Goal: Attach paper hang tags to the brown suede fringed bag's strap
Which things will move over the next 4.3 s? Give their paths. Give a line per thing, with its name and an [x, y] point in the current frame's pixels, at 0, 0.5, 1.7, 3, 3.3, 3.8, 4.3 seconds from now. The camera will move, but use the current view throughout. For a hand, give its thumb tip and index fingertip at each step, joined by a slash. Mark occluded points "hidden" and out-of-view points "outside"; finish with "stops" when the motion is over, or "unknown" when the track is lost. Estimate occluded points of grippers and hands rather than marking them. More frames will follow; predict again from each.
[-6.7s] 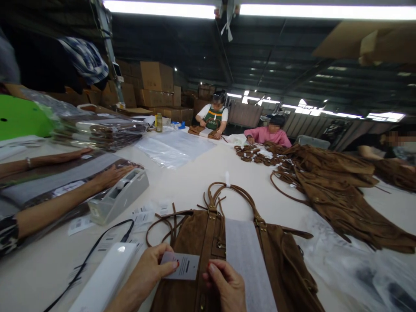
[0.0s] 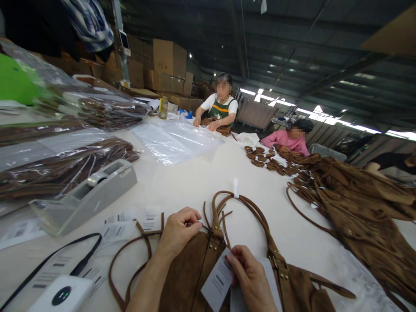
grey paper barcode hang tag: [218, 281] [214, 268] [213, 265] [212, 271] [211, 271] [211, 274] [211, 275]
left hand: [200, 224]/[197, 230] [218, 239]/[218, 242] [218, 239]/[219, 243] [217, 244]/[224, 247] [218, 243]/[224, 247] [219, 245]/[225, 252] [220, 245]/[225, 254]
right hand: [228, 255]/[228, 261] [229, 250]/[225, 243] [239, 240]/[236, 234] [231, 241]/[228, 244] [229, 242]/[227, 245] [229, 241]/[226, 247] [227, 240]/[225, 251]

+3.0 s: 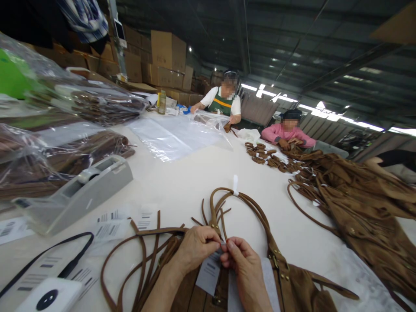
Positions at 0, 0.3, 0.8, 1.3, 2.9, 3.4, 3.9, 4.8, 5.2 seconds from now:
grey paper barcode hang tag: [209, 273] [209, 273] [209, 276] [209, 277] hidden hidden [189, 292] stops
right hand: [230, 241]/[227, 244] [228, 242]/[226, 245] [228, 241]/[225, 247] [226, 240]/[224, 251] outside unknown

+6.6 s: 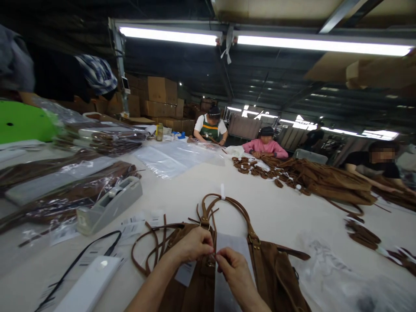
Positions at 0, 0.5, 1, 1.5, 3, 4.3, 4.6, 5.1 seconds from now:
white hang tag with string loop: hidden hidden [229, 252] hidden [210, 246] [217, 229] [200, 231] [196, 227]
left hand: [210, 247]/[211, 249] [196, 226]/[202, 225] [200, 225]/[207, 222] [196, 222]/[200, 223] [198, 216]/[198, 220] [198, 214]/[197, 217] [194, 212]/[194, 215] [189, 224]/[189, 228]
right hand: [217, 255]/[215, 265] [213, 226]/[212, 231] [207, 224]/[206, 227] [207, 225]/[203, 225] [201, 216]/[200, 221] [211, 221]/[212, 225] [200, 225]/[199, 224] [196, 225]/[198, 226]

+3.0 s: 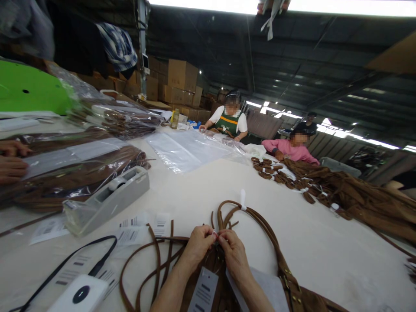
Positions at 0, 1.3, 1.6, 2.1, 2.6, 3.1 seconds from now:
white hang tag with string loop: [234, 289] [247, 268] [223, 266] [217, 260] [210, 257] [211, 265]
left hand: [217, 235]/[216, 240] [219, 236]/[217, 239] [215, 234]/[213, 236] [209, 257]/[208, 262] [214, 275]/[208, 278] [204, 266]/[203, 269]
right hand: [222, 236]/[218, 242] [238, 253]/[237, 257] [223, 259]/[220, 253] [215, 254]/[217, 253] [215, 248]/[212, 260] [217, 261]/[212, 267]

